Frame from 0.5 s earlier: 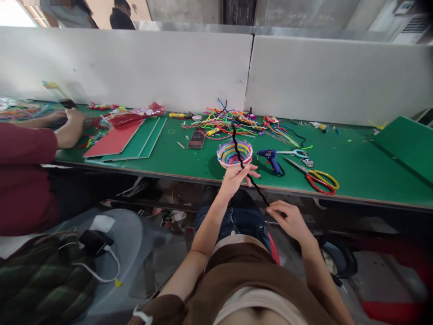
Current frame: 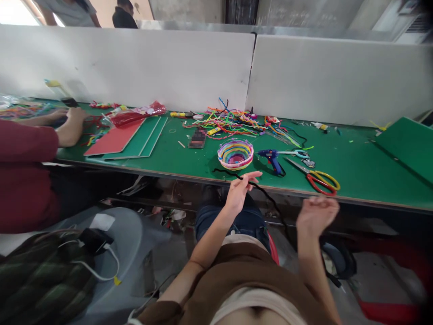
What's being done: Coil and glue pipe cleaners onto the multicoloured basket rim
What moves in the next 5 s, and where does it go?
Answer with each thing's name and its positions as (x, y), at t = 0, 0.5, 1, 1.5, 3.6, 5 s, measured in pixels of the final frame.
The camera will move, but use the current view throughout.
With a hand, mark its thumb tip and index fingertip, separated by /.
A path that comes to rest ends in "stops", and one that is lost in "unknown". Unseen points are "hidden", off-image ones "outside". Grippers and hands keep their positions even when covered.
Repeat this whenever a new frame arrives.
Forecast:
black pipe cleaner: (260, 189) (287, 192) (302, 200) (304, 219) (227, 189) hidden
red and yellow scissors: (314, 178) (314, 178) (314, 178) (314, 178) hidden (324, 174)
left hand: (248, 176)/(258, 178) (267, 199)/(274, 192) (248, 195)/(251, 194) (245, 192)/(247, 190) (237, 162)/(240, 169) unknown
right hand: (322, 205)/(315, 201) (272, 194)/(263, 207) (276, 196)/(265, 207) (259, 192)/(258, 211) unknown

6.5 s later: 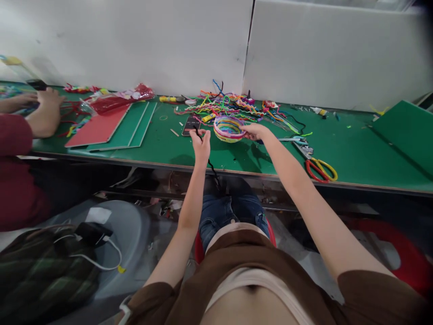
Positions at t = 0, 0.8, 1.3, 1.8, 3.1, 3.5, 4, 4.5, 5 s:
black pipe cleaner: (209, 162) (220, 166) (229, 158) (236, 152) (251, 187) (245, 156) (245, 155) (254, 168) (259, 165)
multicoloured pipe cleaner basket: (228, 102) (224, 129) stops
left hand: (208, 129)/(200, 135) (213, 133)/(215, 143) (236, 144)/(236, 148) (241, 149)/(242, 151) (255, 160)/(248, 173) (250, 158)/(247, 158) (244, 156)/(245, 157) (254, 167)/(249, 182) (257, 170)/(258, 168)

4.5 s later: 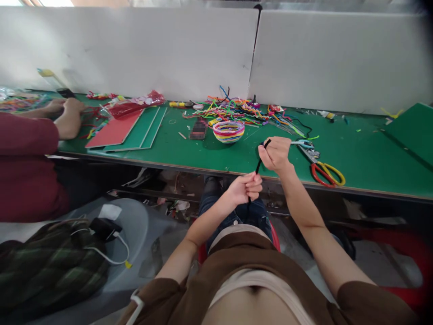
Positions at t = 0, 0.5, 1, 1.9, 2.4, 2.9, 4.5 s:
black pipe cleaner: (257, 170) (262, 167) (262, 164) (269, 159) (272, 151) (267, 150) (270, 148)
left hand: (257, 169)/(253, 184) (260, 172)/(262, 170) (258, 169)/(258, 169) (257, 173)/(256, 170) (253, 171)/(253, 167) (255, 182)/(256, 192) (254, 188)/(249, 190)
right hand: (255, 148)/(268, 159) (277, 147)/(280, 161) (267, 151)/(263, 166) (279, 141)/(273, 158) (265, 145)/(267, 166) (260, 145)/(264, 161) (268, 135)/(264, 156)

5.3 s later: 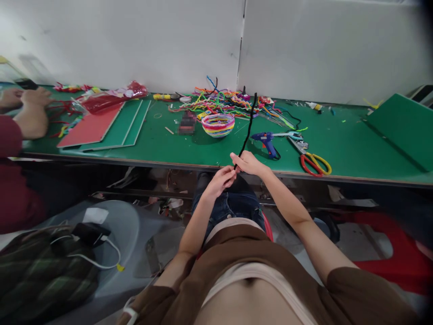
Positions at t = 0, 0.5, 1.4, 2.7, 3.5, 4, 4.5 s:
black pipe cleaner: (248, 134) (256, 136) (276, 137) (271, 136) (247, 182) (211, 206) (225, 196)
left hand: (237, 172)/(235, 171) (235, 173)/(233, 173) (237, 182)/(240, 200) (241, 178)/(236, 190) (170, 166)/(179, 176) (205, 165)/(203, 160) (233, 157)/(231, 160)
right hand: (228, 153)/(239, 171) (237, 142)/(241, 161) (243, 145)/(243, 167) (254, 138)/(251, 161) (279, 176)/(274, 179) (305, 159)/(313, 159) unknown

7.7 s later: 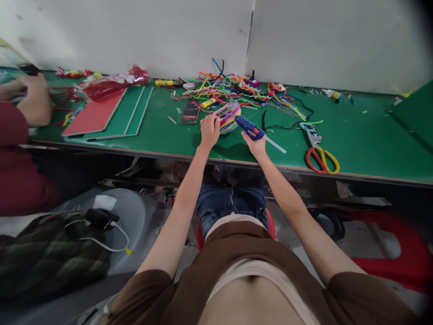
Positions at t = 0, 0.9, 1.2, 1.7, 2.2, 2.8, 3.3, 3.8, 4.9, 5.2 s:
black pipe cleaner: (263, 125) (263, 125) (263, 125) (263, 125) (263, 125) (263, 125) (263, 125) (263, 125) (263, 125) (262, 136)
blue glue gun: (251, 128) (247, 134) (247, 134) (246, 133) (247, 133) (249, 133) (249, 132) (250, 132) (288, 124) (287, 125)

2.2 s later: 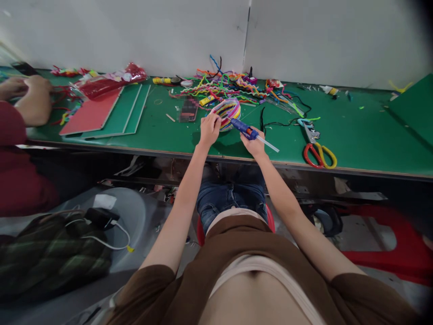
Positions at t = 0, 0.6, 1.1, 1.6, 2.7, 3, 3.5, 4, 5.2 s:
black pipe cleaner: (262, 122) (262, 122) (262, 122) (262, 122) (262, 122) (260, 130) (247, 128) (234, 118) (232, 114)
blue glue gun: (246, 130) (247, 129) (248, 129) (249, 129) (286, 120) stops

